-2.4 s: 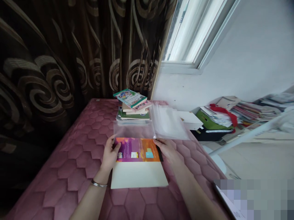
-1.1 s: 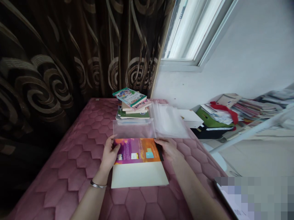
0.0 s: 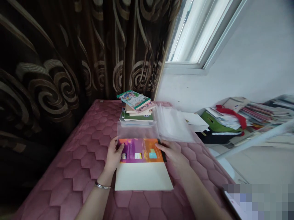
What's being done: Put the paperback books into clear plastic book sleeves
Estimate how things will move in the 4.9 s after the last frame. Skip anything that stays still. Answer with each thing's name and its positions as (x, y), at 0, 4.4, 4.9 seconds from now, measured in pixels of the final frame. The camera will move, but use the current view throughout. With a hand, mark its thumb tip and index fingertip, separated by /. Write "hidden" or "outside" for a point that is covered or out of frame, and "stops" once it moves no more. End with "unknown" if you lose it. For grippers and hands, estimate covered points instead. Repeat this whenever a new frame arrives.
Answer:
orange and purple paperback book: (142, 163) (141, 157) (141, 157)
left hand: (124, 144)/(120, 137) (126, 144)/(122, 140) (124, 144)/(121, 143)

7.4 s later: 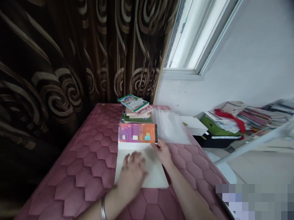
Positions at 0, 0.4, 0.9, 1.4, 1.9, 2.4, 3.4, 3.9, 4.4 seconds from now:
orange and purple paperback book: (140, 155) (140, 155) (137, 157) (132, 177) stops
clear plastic book sleeve: (138, 133) (138, 133) (136, 135) (130, 148) stops
left hand: (142, 174)/(142, 161) (140, 189)/(144, 178) (140, 192)/(148, 179) (140, 217)/(148, 207) (134, 176)/(133, 160) (132, 169)/(133, 159) (130, 155)/(129, 145) (130, 154)/(124, 142) (124, 152)/(114, 141)
right hand: (153, 143)/(153, 144) (153, 144)/(152, 143) (150, 147)/(148, 145) (146, 162)/(145, 157) (147, 160)/(146, 152) (143, 163)/(142, 163) (134, 155)/(132, 146) (137, 149)/(140, 142) (139, 149)/(143, 142)

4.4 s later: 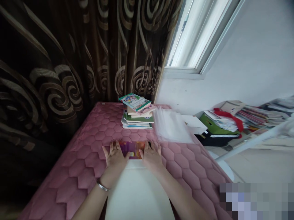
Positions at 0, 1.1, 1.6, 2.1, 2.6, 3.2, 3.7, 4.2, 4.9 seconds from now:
left hand: (127, 151)/(116, 141) (115, 169)/(116, 158) (116, 168)/(116, 159) (116, 167)/(116, 159) (114, 168)/(115, 158) (162, 172)/(152, 158) (163, 173)/(154, 159) (162, 173)/(153, 160) (143, 159)/(140, 150)
right hand: (142, 149)/(145, 141) (140, 149)/(144, 143) (110, 153)/(120, 146) (112, 141)/(121, 139) (147, 153)/(143, 153) (153, 153)/(152, 153) (148, 141)/(153, 145) (150, 148)/(155, 151) (152, 157)/(148, 153)

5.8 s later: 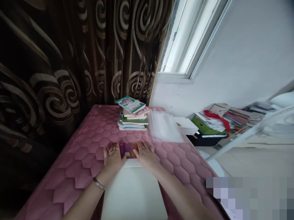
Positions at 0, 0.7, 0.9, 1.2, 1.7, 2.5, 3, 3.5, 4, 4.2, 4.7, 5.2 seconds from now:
orange and purple paperback book: (131, 176) (132, 177) (133, 176) (132, 177) (133, 176) (143, 162) (144, 160) (132, 162) (128, 162) stops
clear plastic book sleeve: (129, 150) (129, 150) (129, 150) (129, 151) (131, 150) (160, 159) (162, 156) (140, 158) (128, 162) stops
left hand: (124, 153)/(118, 143) (124, 154)/(118, 141) (138, 197)/(141, 181) (140, 213)/(143, 202) (150, 214)/(148, 209) (111, 164)/(118, 165) (116, 159)/(117, 158) (116, 159)/(117, 159) (114, 157)/(115, 156) (115, 158)/(115, 158) (114, 159)/(116, 160) (116, 163)/(116, 159)
right hand: (135, 149)/(137, 143) (132, 147)/(130, 146) (131, 147)/(131, 147) (129, 149)/(130, 144) (131, 147)/(134, 144) (161, 155)/(159, 153) (165, 151)/(158, 153) (147, 154)/(137, 148) (124, 176)/(124, 160) (122, 172)/(121, 158) (116, 150)/(115, 144) (117, 148)/(116, 145)

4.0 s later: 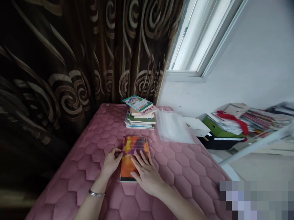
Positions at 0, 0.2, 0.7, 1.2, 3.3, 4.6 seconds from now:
orange and purple paperback book: (136, 159) (136, 159) (136, 160) (137, 160) (136, 159) (145, 154)
clear plastic book sleeve: (136, 159) (136, 159) (136, 160) (137, 160) (136, 159) (145, 154)
left hand: (121, 153)/(122, 153) (123, 154)/(123, 154) (122, 155)/(123, 156) (123, 159)/(124, 155) (128, 160)/(126, 156) (136, 150)/(135, 147)
right hand: (131, 172)/(131, 156) (129, 168)/(128, 155) (124, 146)/(122, 141) (125, 145)/(123, 142) (144, 168)/(140, 160) (156, 147)/(153, 144)

